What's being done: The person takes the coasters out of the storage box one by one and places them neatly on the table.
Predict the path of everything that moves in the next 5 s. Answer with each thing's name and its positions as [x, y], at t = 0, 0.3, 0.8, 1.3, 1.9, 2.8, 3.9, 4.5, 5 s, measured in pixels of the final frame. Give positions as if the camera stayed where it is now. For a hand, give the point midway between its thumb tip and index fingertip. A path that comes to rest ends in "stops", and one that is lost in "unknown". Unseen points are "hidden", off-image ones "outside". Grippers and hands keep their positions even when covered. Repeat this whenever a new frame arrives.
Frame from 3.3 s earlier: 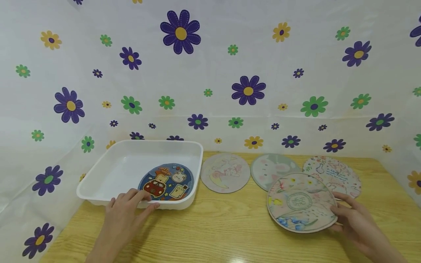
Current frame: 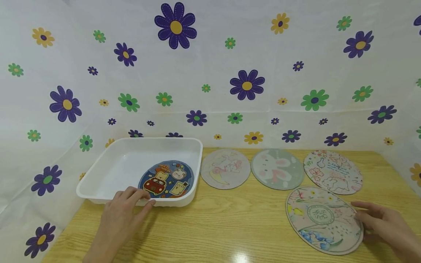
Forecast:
right hand: [339, 205] [337, 206] [337, 205] [336, 205] [333, 204] [318, 204] [303, 201] [295, 195] [286, 191]

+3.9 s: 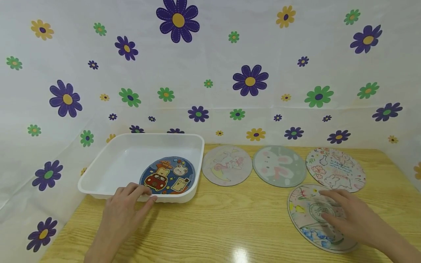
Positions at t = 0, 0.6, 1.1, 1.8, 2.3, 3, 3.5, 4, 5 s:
right hand: [305, 199] [297, 193] [288, 188] [281, 186] [277, 186] [273, 185] [267, 184] [264, 183] [253, 182]

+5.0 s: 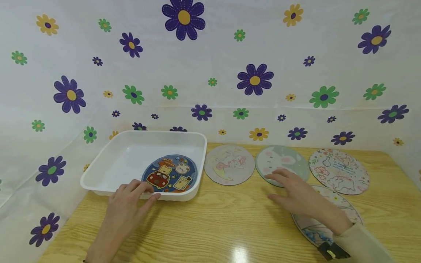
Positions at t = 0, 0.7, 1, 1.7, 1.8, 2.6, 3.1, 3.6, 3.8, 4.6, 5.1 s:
right hand: [256, 182] [246, 180] [242, 180] [233, 180] [232, 180] [222, 179] [214, 179] [207, 176] [205, 175] [195, 174] [194, 173]

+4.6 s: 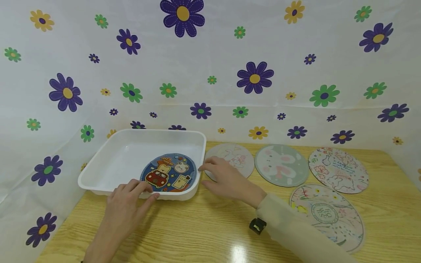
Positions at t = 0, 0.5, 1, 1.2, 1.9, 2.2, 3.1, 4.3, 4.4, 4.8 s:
right hand: [195, 173] [194, 172] [188, 171] [184, 169] [177, 168] [173, 168] [173, 165] [172, 162] [173, 162] [174, 158]

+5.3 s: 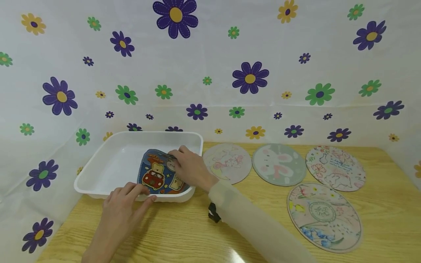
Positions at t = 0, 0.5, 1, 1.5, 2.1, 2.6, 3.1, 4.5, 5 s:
blue cartoon round coaster: [164, 172] [164, 174] [165, 173] [164, 171] [163, 171] [162, 170] [165, 168] [173, 164] [174, 163]
right hand: [167, 156] [166, 158] [168, 156] [168, 155] [170, 153] [170, 152] [175, 151] [184, 148] [186, 146]

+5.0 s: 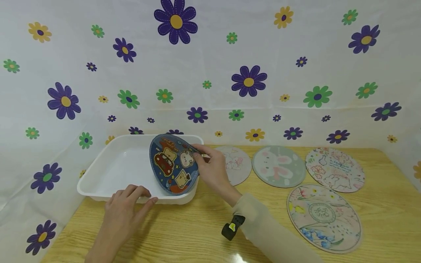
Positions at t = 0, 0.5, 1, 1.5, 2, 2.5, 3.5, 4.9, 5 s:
blue cartoon round coaster: [175, 164] [179, 161] [184, 160] [187, 160] [191, 160] [195, 162] [201, 163] [220, 172] [222, 174]
right hand: [187, 148] [191, 146] [197, 145] [201, 145] [204, 146] [208, 149] [219, 150] [237, 157] [238, 158]

